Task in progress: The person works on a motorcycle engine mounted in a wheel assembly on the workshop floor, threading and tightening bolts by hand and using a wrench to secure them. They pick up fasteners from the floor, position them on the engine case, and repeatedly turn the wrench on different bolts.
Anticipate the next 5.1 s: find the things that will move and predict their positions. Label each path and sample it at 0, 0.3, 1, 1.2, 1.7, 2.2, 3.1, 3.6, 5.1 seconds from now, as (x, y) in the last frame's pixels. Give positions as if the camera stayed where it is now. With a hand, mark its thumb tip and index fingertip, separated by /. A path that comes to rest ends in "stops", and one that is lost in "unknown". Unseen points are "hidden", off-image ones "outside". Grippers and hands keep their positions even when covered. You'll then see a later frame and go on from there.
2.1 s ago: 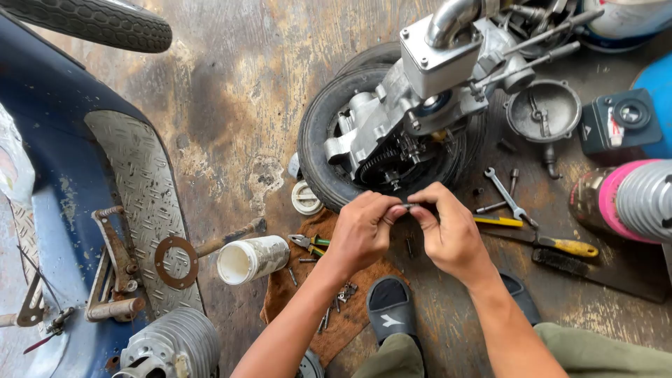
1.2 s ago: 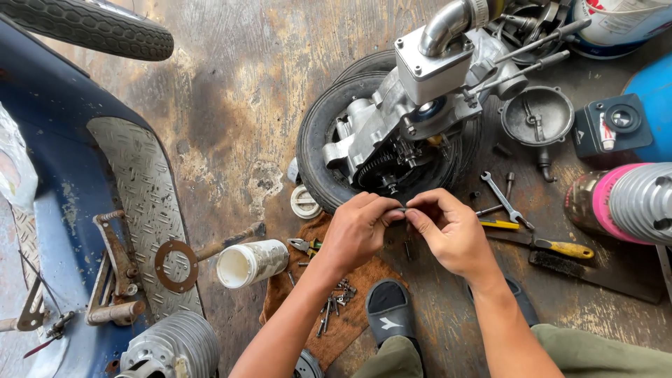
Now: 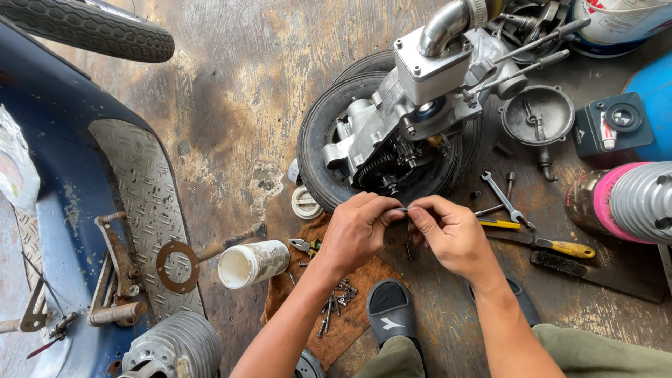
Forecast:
dark threaded bolt: (403, 209) (401, 205) (410, 199) (405, 205) (394, 196) (361, 131) (374, 145) (382, 153) (382, 155)
small metal nut: hidden hidden hidden hidden (413, 195) (417, 189) (416, 168) (388, 160) (397, 159)
left hand: (399, 210)/(400, 206) (393, 208)/(399, 199) (391, 204)/(396, 189) (393, 203)/(400, 192) (378, 190)/(383, 177) (345, 123)/(346, 116) (372, 141)/(375, 132) (372, 150)/(374, 127) (386, 162)/(380, 144)
right hand: (415, 212)/(406, 213) (415, 212)/(414, 200) (427, 200)/(424, 195) (421, 198)/(411, 191) (409, 200)/(406, 189) (409, 195)/(409, 183) (410, 175)/(413, 163) (387, 163)/(391, 152) (393, 162)/(394, 158)

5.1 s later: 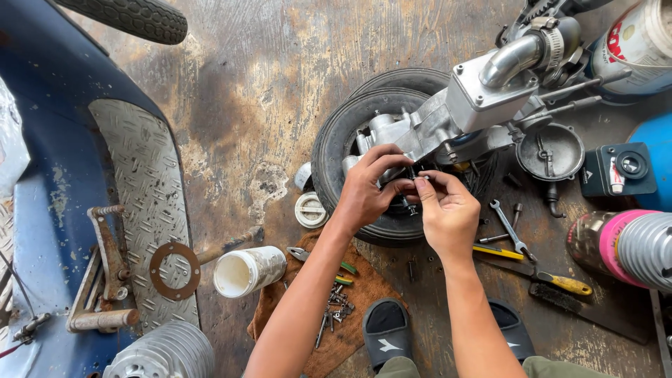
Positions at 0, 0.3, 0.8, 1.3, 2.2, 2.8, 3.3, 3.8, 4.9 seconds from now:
left hand: (415, 179)/(411, 160) (414, 179)/(411, 159) (404, 166)/(411, 152) (400, 159)/(409, 147) (400, 160)/(409, 148) (407, 168)/(407, 148) (408, 169)/(402, 142) stops
right hand: (421, 180)/(420, 176) (426, 179)/(427, 171) (412, 183)/(419, 172) (412, 181)/(421, 170) (412, 180)/(419, 186) (412, 179)/(414, 188) (401, 182)/(413, 191) (413, 174)/(410, 194) (420, 176)/(402, 195)

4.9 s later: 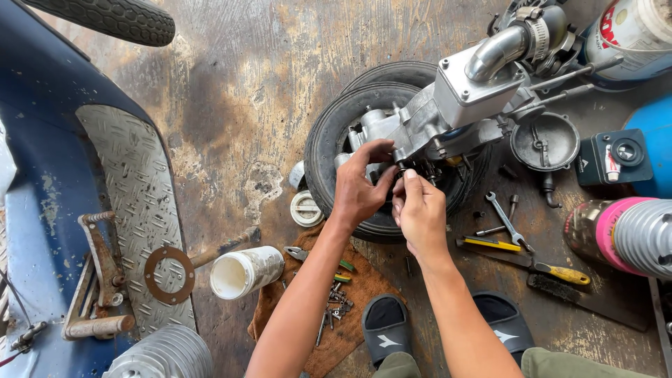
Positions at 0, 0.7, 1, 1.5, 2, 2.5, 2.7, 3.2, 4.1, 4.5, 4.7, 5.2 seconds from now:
left hand: (397, 166)/(392, 140) (398, 166)/(387, 138) (397, 165)/(393, 144) (394, 164)/(395, 145) (395, 166)/(396, 149) (393, 165)/(394, 147) (395, 166)/(394, 147) (396, 165)/(395, 146) (390, 164)/(388, 146) (392, 165)/(389, 147) (395, 166)/(391, 147) (391, 149)/(396, 145)
right hand: (411, 173)/(394, 193) (414, 173)/(395, 191) (411, 172)/(399, 187) (403, 179)/(396, 183) (404, 179)/(389, 189) (405, 176)/(395, 186) (407, 177)/(401, 186) (408, 180)/(392, 190) (400, 176)/(400, 199) (401, 177)/(412, 189) (402, 179)/(412, 185) (411, 167)/(399, 180)

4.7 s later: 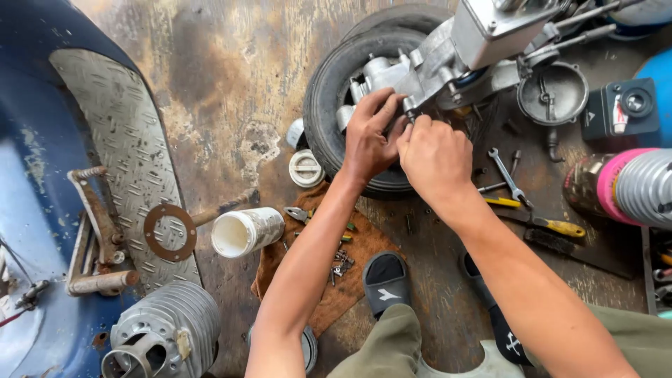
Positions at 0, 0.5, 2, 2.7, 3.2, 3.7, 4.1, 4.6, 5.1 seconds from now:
silver open-end wrench: (508, 178) (508, 178) (502, 166) (461, 153) (423, 151) (422, 155) (422, 169) (447, 158) (404, 181)
left hand: (409, 116)/(405, 94) (404, 97)/(410, 93) (412, 93)/(405, 92) stops
right hand: (415, 131)/(424, 138) (427, 115)/(413, 130) (500, 175)/(511, 165) (453, 153)/(442, 148) (425, 134)/(413, 132) (423, 134)/(412, 127) (424, 137)/(412, 127) (480, 163)/(475, 162) (407, 181)/(395, 188)

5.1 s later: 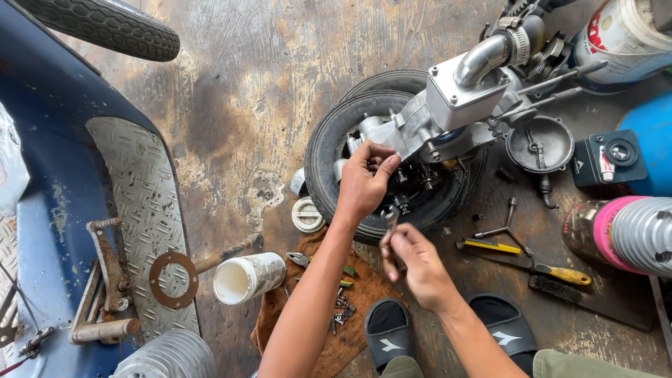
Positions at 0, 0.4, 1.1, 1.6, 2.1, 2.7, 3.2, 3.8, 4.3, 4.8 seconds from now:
silver open-end wrench: (393, 237) (406, 224) (406, 223) (406, 203) (415, 225) (421, 194) (422, 194) (418, 195) (418, 192) (421, 189)
left hand: (397, 161)/(392, 158) (396, 159)/(391, 153) (398, 159)/(393, 153) (396, 161)/(390, 158) (386, 159)/(394, 154) (383, 164)/(392, 155) (387, 164)/(392, 155) stops
right hand: (395, 238)/(384, 244) (410, 213)/(400, 211) (403, 193)/(399, 190) (398, 195)/(399, 197) (409, 181)/(396, 187) (408, 182)/(402, 193) (402, 188)/(411, 188) (394, 188)/(408, 188) (402, 187)/(406, 189) (404, 182)/(402, 187)

